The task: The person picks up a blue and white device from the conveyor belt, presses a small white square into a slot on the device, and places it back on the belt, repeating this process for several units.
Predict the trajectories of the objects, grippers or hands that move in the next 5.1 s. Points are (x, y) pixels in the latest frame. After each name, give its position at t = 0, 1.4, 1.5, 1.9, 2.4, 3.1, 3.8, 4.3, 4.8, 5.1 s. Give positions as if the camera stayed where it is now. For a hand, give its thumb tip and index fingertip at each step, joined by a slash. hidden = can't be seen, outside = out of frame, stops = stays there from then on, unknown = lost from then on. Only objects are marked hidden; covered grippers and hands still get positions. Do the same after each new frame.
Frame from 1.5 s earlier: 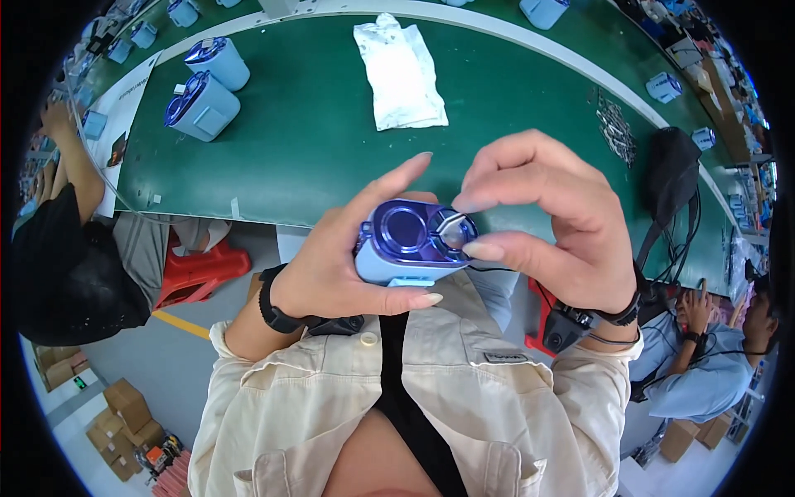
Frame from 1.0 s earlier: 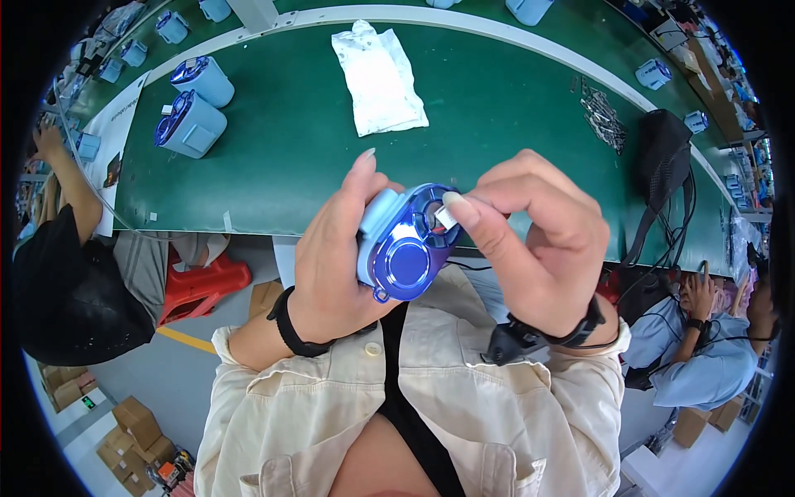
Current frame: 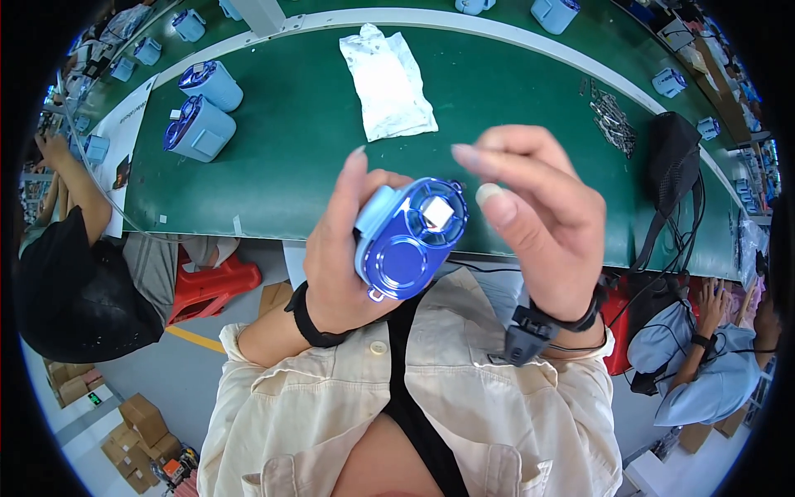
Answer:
light blue device with purple top: (409, 237) (394, 229) (393, 227) (389, 220) (381, 216) (383, 220) outside outside stops
light blue device with purple top: (554, 14) (554, 14) (554, 14) (554, 14) (554, 14) (554, 14) (554, 14) (554, 14) (563, 65) (394, 219)
left hand: (427, 249)/(354, 144) (418, 225)/(346, 165) (412, 219)/(333, 160) (405, 206)/(336, 156) (423, 221)/(336, 140) (426, 231)/(339, 149) (440, 216)/(317, 116) (426, 208)/(332, 113) (444, 228)/(369, 108) (442, 268)/(381, 132)
right hand: (463, 218)/(452, 167) (442, 230)/(444, 194) (439, 229)/(440, 193) (442, 216)/(434, 186) (441, 210)/(427, 146) (425, 178)/(364, 157) outside outside (565, 125)/(559, 19) (455, 245)/(447, 125)

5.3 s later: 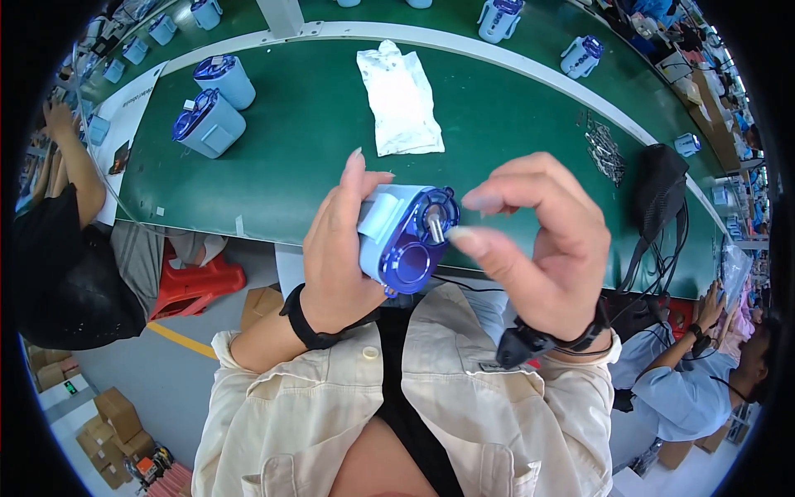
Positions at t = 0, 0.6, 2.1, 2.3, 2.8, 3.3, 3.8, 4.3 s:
light blue device with purple top: (405, 237) (417, 240) (409, 227) (409, 230) (411, 227) (413, 226) (411, 211) (419, 236)
left hand: (421, 244)/(355, 146) (436, 242)/(367, 146) (417, 214)/(351, 154) (421, 220)/(347, 149) (416, 214)/(345, 156) (415, 212)/(351, 150) (413, 203)/(365, 146) (448, 253)/(382, 150)
right hand: (456, 244)/(473, 196) (464, 229)/(462, 214) (457, 227)/(466, 196) (458, 230)/(467, 198) (456, 229)/(470, 196) (452, 223)/(466, 191) (439, 223)/(449, 186) (460, 211)/(426, 164)

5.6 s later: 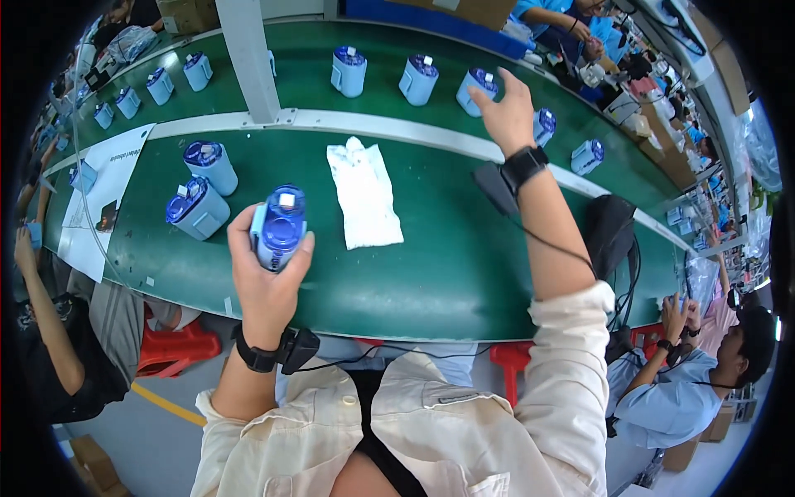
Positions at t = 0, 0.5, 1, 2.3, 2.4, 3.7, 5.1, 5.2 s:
light blue device with purple top: (278, 227) (259, 218) (259, 218) (300, 236) (304, 234) (275, 178) stops
light blue device with purple top: (477, 91) (479, 106) (392, 334) (510, 92) stops
light blue device with purple top: (419, 80) (419, 80) (419, 80) (419, 80) (419, 80) (380, 243) (366, 218) (368, 224)
left hand: (311, 244)/(265, 206) (288, 245)/(223, 216) (405, 379)/(386, 275) (326, 271)/(302, 214) (329, 268)/(308, 211) (378, 259)/(366, 197) (374, 247)/(351, 197) (378, 255)/(348, 201)
right hand: (467, 88)/(499, 66) (472, 113)/(499, 93) (431, 361)/(413, 275) (487, 97)/(512, 60) (479, 95)/(505, 57) (434, 276)/(444, 239) (410, 247)/(409, 211) (415, 248)/(411, 212)

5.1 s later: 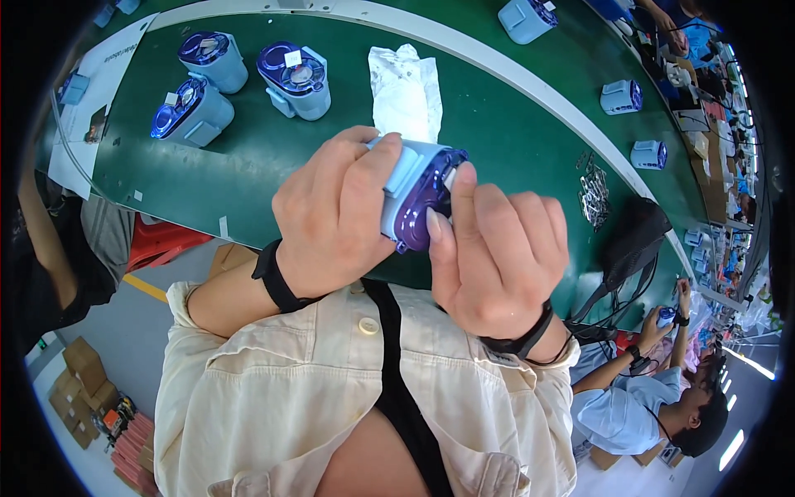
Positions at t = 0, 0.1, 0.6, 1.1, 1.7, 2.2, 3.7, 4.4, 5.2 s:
light blue device with purple top: (420, 193) (415, 198) (438, 225) (504, 201) (603, 76) (649, 87) stops
light blue device with purple top: (527, 19) (527, 19) (527, 19) (527, 19) (527, 19) (545, 58) (432, 177) (410, 171) (410, 149)
left hand: (407, 189)/(397, 135) (408, 197)/(390, 138) (426, 219)/(404, 155) (445, 201)/(429, 125) (449, 174)/(426, 90) (446, 177)/(424, 77) (432, 164)/(435, 94) (435, 180)/(415, 90) (442, 181)/(405, 85)
right hand: (452, 212)/(465, 174) (458, 214)/(467, 174) (456, 214)/(418, 159) (462, 215)/(462, 115) (585, 73)/(611, 62) (552, 64)/(584, 26) (485, 176)/(499, 151) (483, 173)/(497, 138) (479, 158)/(491, 100)

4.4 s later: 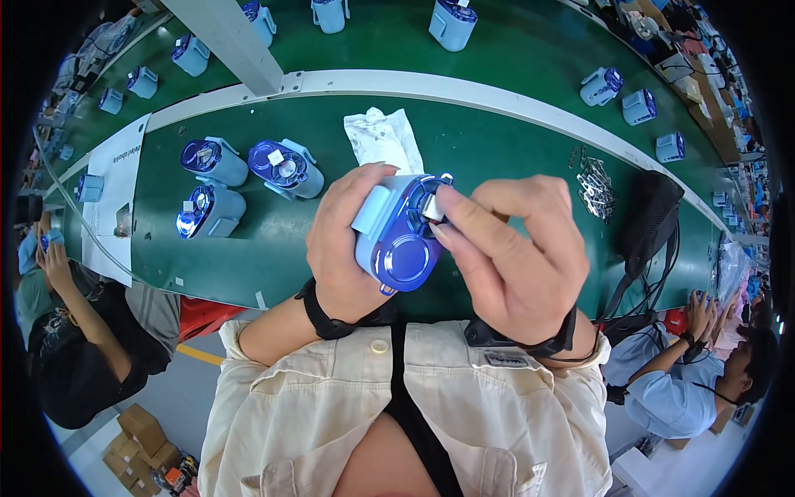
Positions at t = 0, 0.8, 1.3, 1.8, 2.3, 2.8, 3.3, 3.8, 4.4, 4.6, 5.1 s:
light blue device with purple top: (401, 231) (398, 208) (430, 251) (422, 240) (413, 233) (413, 231) (414, 229) (427, 241) (429, 223) (486, 59) (576, 49)
light blue device with purple top: (452, 24) (452, 24) (452, 24) (452, 24) (452, 24) (452, 24) (452, 24) (452, 24) (452, 24) (452, 24) (554, 46)
left hand: (427, 233)/(378, 165) (433, 232)/(375, 156) (446, 276)/(410, 196) (439, 247)/(400, 197) (431, 234)/(384, 194) unknown
right hand: (455, 225)/(453, 195) (449, 212)/(444, 155) (477, 275)/(456, 206) (474, 249)/(478, 219) (452, 237)/(455, 210) (461, 231)/(466, 201) (461, 225)/(459, 201) (483, 243)/(475, 195) (456, 174)/(413, 160) (489, 39)/(474, 36) (547, 34)/(573, 20)

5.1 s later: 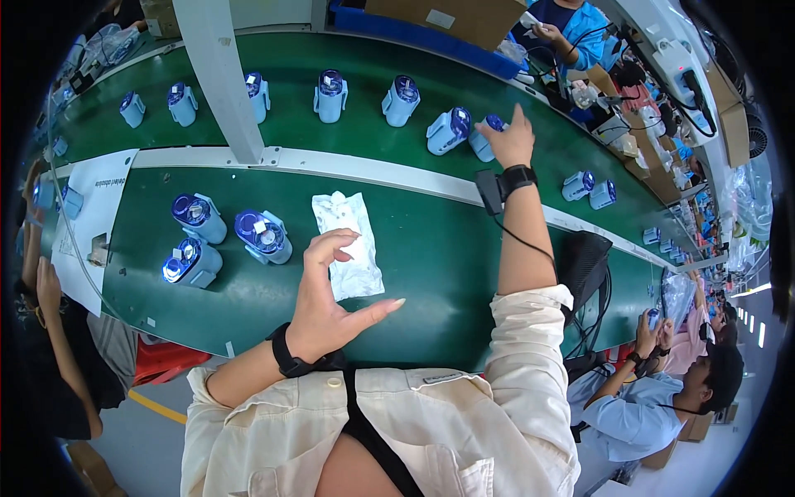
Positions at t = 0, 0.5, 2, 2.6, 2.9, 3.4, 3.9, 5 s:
light blue device with purple top: (487, 137) (384, 307) (365, 305) (368, 314) (376, 305) (542, 171) stops
light blue device with purple top: (400, 101) (400, 101) (400, 101) (400, 101) (400, 101) (400, 101) (458, 118) (378, 297)
left hand: (392, 305)/(347, 239) (398, 346)/(384, 242) (380, 314)/(349, 250) (386, 315)/(354, 267) (393, 319)/(353, 261) (402, 320)/(358, 236) (396, 310)/(355, 233) (383, 296)/(353, 243)
right hand: (486, 121)/(511, 104) (407, 314)/(396, 259) (419, 284)/(406, 248) (395, 291)/(358, 260) (397, 288)/(363, 254) (555, 157)/(551, 154) (461, 121)/(492, 92) (404, 310)/(412, 274)

